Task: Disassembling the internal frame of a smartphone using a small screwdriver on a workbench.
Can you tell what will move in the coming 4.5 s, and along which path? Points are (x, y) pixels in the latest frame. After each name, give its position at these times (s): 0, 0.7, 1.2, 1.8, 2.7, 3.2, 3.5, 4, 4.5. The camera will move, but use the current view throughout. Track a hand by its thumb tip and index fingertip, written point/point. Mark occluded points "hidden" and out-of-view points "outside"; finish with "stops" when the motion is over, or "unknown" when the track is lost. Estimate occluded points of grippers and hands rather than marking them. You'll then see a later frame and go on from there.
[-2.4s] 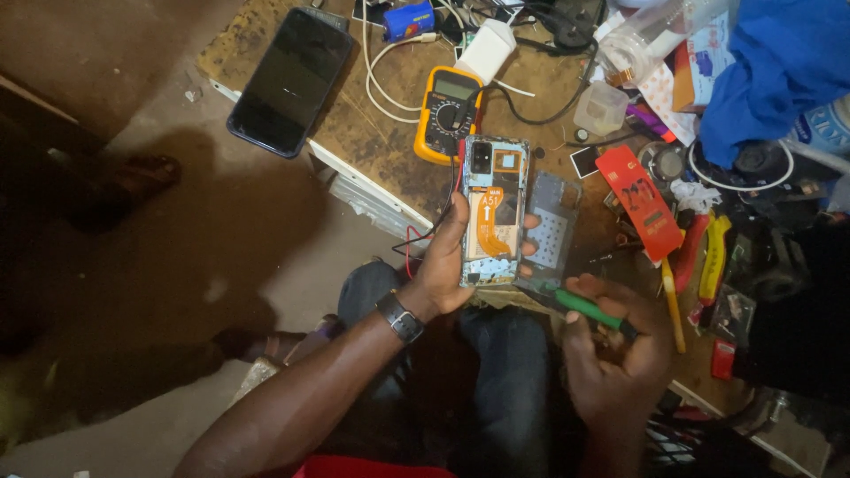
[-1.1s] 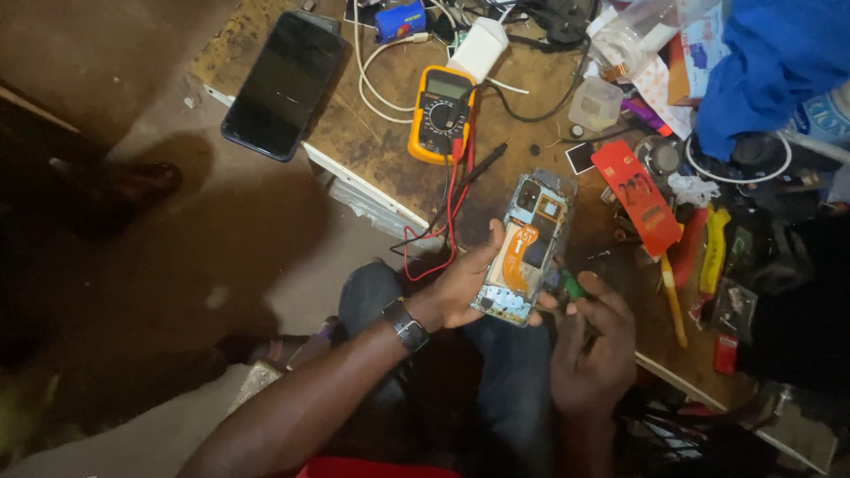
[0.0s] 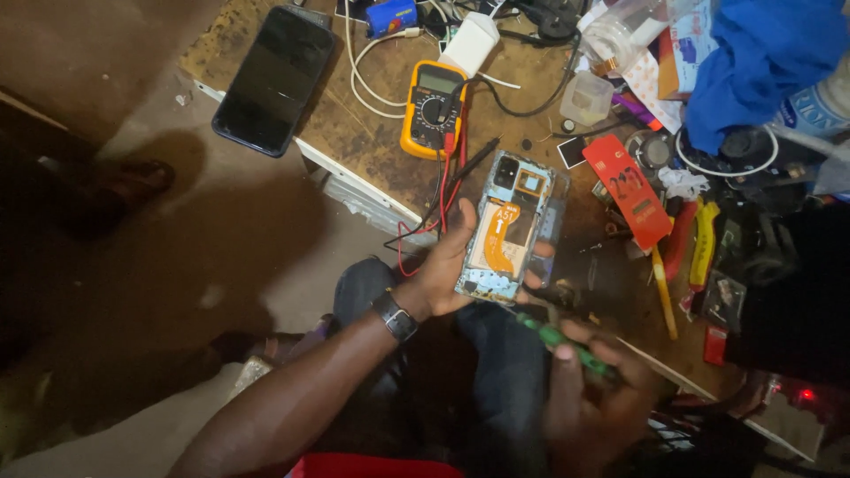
small green screwdriver: (558, 341) (560, 336) (569, 328) (578, 328) (568, 341) (565, 340) (569, 342) (574, 337) (550, 334)
left hand: (464, 201)/(539, 217) (464, 202)/(542, 224) (464, 204)/(539, 224) (475, 214)/(540, 230) (474, 213)/(540, 231) (472, 212)/(544, 237) (470, 212)/(545, 240) (472, 212)/(546, 237) (466, 203)/(543, 231)
right hand: (565, 346)/(596, 349) (568, 341)/(585, 346) (574, 336)/(598, 340) (585, 321)/(615, 316) (580, 344)/(611, 346) (575, 341)/(605, 339) (576, 345)/(606, 345) (584, 347)/(615, 347) (559, 337)/(586, 336)

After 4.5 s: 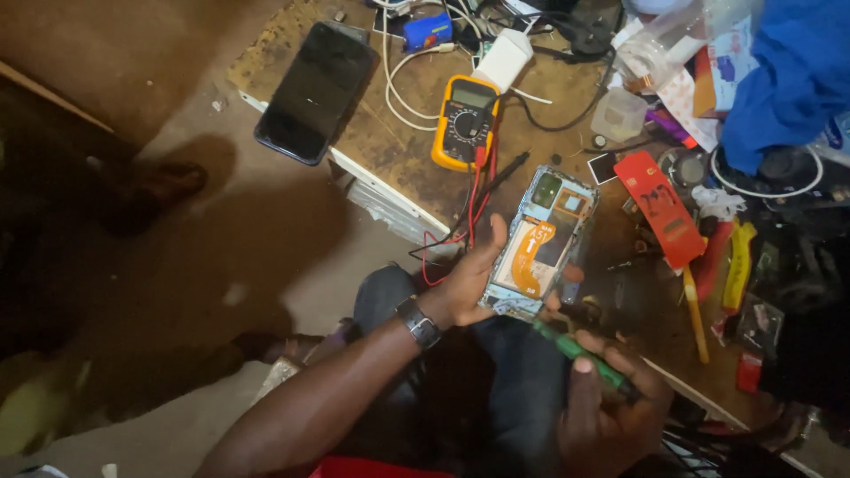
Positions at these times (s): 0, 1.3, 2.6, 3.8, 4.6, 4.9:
opened smartphone with orange flex cable: (539, 244) (513, 225) (527, 237) (526, 235) (518, 225) (518, 224)
small green screwdriver: (579, 353) (576, 329) (610, 360) (587, 336) (586, 327) (588, 326)
left hand: (495, 218)/(572, 248) (468, 205)/(542, 215) (483, 210)/(562, 239) (492, 217)/(555, 250) (483, 208)/(548, 227) (484, 205)/(551, 226)
right hand: (588, 357)/(616, 357) (582, 357)/(581, 318) (625, 373)/(650, 369) (592, 330)/(593, 318) (582, 328)/(597, 316) (594, 322)/(604, 321)

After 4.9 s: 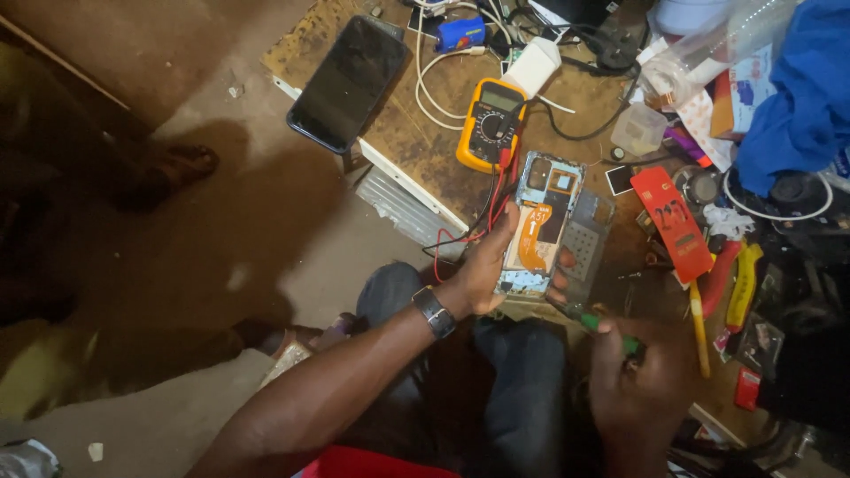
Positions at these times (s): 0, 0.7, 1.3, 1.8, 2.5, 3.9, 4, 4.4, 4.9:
small green screwdriver: (604, 328) (603, 321) (619, 330) (616, 332) (616, 328) (616, 332) (624, 334) (619, 337) (611, 331)
right hand: (611, 324)/(620, 324) (601, 337)/(608, 308) (620, 318)/(633, 322) (616, 327)/(631, 326) (615, 323)/(630, 323) (600, 333)/(623, 321) (612, 331)/(632, 320) (609, 338)/(630, 328) (609, 352)/(617, 321)

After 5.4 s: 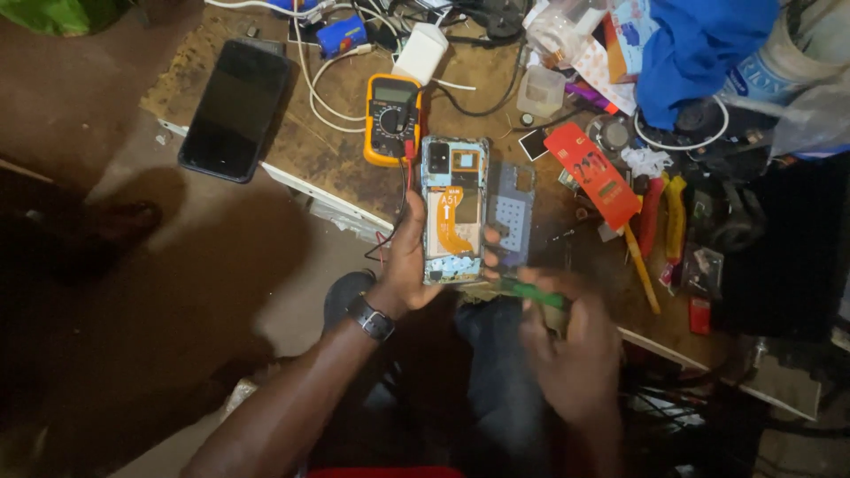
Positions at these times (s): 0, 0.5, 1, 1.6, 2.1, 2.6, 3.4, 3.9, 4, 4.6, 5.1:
right hand: (530, 308)/(547, 283) (541, 298)/(564, 290) (532, 317)/(541, 301) (534, 315)/(548, 302) (538, 294)/(518, 283) (482, 279)/(489, 284) (537, 244)/(533, 255) (530, 235)/(524, 228) (526, 252)/(517, 241) (474, 280)/(478, 273) (480, 285)/(483, 281)

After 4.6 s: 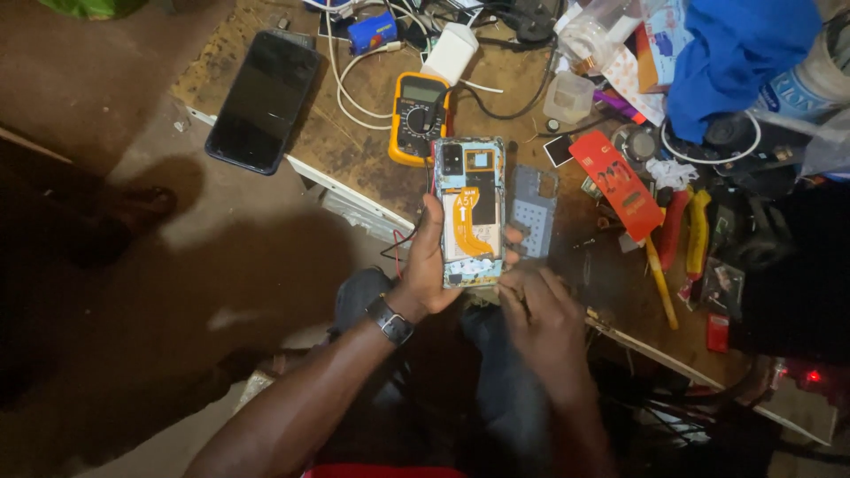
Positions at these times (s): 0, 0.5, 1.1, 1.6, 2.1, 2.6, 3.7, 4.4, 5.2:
small green screwdriver: hidden hidden (532, 324) (527, 324) (523, 311) (512, 307) (519, 302) stops
left hand: (426, 202)/(497, 204) (431, 207)/(502, 205) (433, 206)/(510, 215) (433, 203)/(513, 213) (433, 200)/(511, 224) (432, 199)/(504, 218) (434, 197)/(507, 222) (438, 199)/(506, 213) (436, 197)/(507, 211)
right hand: (496, 286)/(500, 279) (501, 290)/(504, 287) (539, 334)/(557, 331) (537, 326)/(556, 328) (524, 317)/(533, 311) (518, 318)/(517, 318) (510, 313)/(541, 303) (526, 305)/(533, 302) (527, 296)/(535, 301)

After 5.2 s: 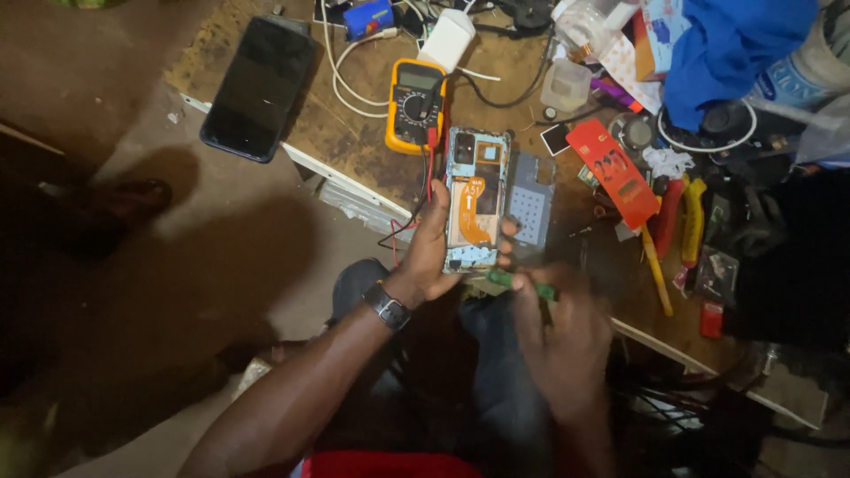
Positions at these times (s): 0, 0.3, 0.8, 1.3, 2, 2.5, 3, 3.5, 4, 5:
small green screwdriver: (522, 284) (522, 290) (523, 288) (515, 294) (536, 298) (501, 287) (474, 278) hidden hidden hidden
right hand: (525, 281)/(532, 286) (518, 287)/(531, 284) (514, 291)/(530, 282) (512, 305)/(522, 292) (522, 307)/(548, 289) (509, 293)/(502, 281) (467, 277)/(470, 262) (457, 265)/(456, 260) (462, 265)/(464, 257) (455, 270)/(457, 256)

